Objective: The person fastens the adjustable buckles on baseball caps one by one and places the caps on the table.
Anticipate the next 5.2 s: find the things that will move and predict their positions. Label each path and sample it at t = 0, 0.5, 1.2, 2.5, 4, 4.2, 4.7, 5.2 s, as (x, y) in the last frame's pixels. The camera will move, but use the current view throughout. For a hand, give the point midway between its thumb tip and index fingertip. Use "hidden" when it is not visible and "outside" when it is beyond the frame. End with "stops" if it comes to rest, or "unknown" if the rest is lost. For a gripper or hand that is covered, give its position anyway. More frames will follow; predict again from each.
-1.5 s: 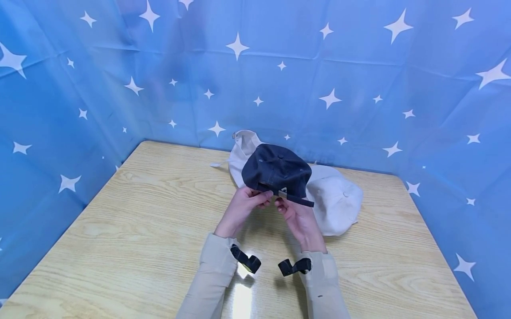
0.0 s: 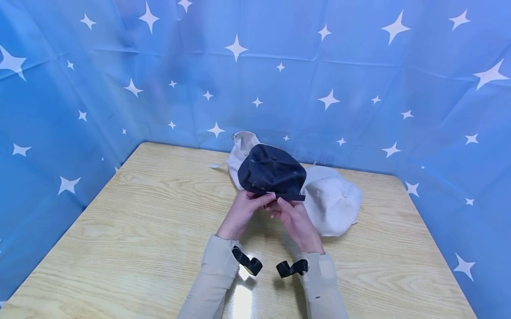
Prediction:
navy baseball cap: (271, 171) (273, 172) (272, 172) (271, 172) (271, 188) (271, 194) (268, 194) (255, 189)
left hand: (278, 195) (282, 197) (281, 197) (278, 193) (253, 181) (254, 185) (251, 185) (236, 179)
right hand: (282, 197) (284, 195) (282, 195) (281, 195) (304, 189) (305, 195) (300, 197) (288, 191)

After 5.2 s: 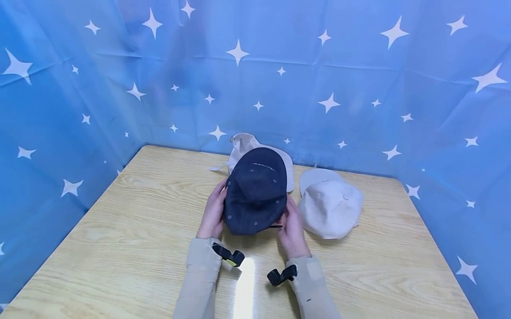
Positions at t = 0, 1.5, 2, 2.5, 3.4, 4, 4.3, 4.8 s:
navy baseball cap: (256, 191) (208, 192) (204, 193) (197, 192) (191, 198) (192, 198) stops
left hand: (237, 181) (188, 178) (181, 180) (174, 180) (167, 185) (167, 183) (165, 176) (176, 170)
right hand: (289, 193) (242, 192) (236, 193) (228, 193) (223, 196) (227, 199) (233, 199) (249, 198)

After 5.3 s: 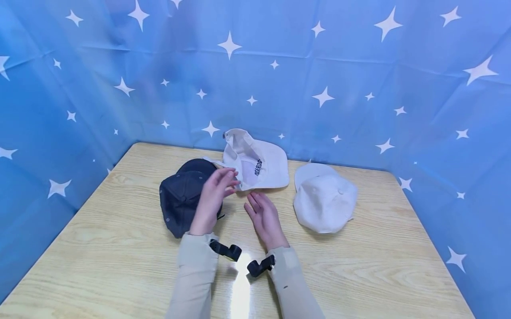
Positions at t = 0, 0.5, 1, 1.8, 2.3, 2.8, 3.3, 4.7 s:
white baseball cap with black lettering: (254, 162) (254, 162) (253, 162) (256, 162) (258, 161) (255, 163) (255, 165) (256, 173)
left hand: (237, 171) (251, 181) (248, 183) (239, 173) (232, 170) (239, 178) (233, 178) (232, 174)
right hand: (264, 195) (275, 193) (282, 190) (280, 192) (279, 195) (278, 195) (277, 195) (278, 185)

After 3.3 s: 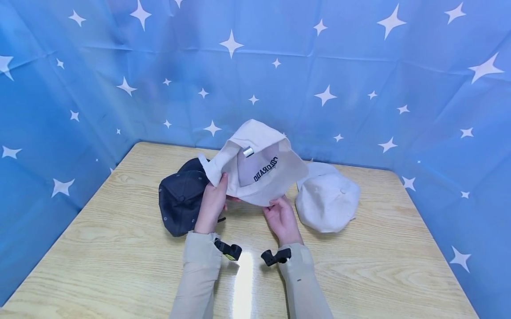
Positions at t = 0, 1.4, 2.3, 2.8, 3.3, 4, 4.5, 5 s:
left hand: (235, 177) (234, 173) (226, 183) (235, 184) (258, 193) (284, 218) (281, 207) (270, 186)
right hand: (278, 195) (280, 185) (292, 192) (299, 183) (292, 184) stops

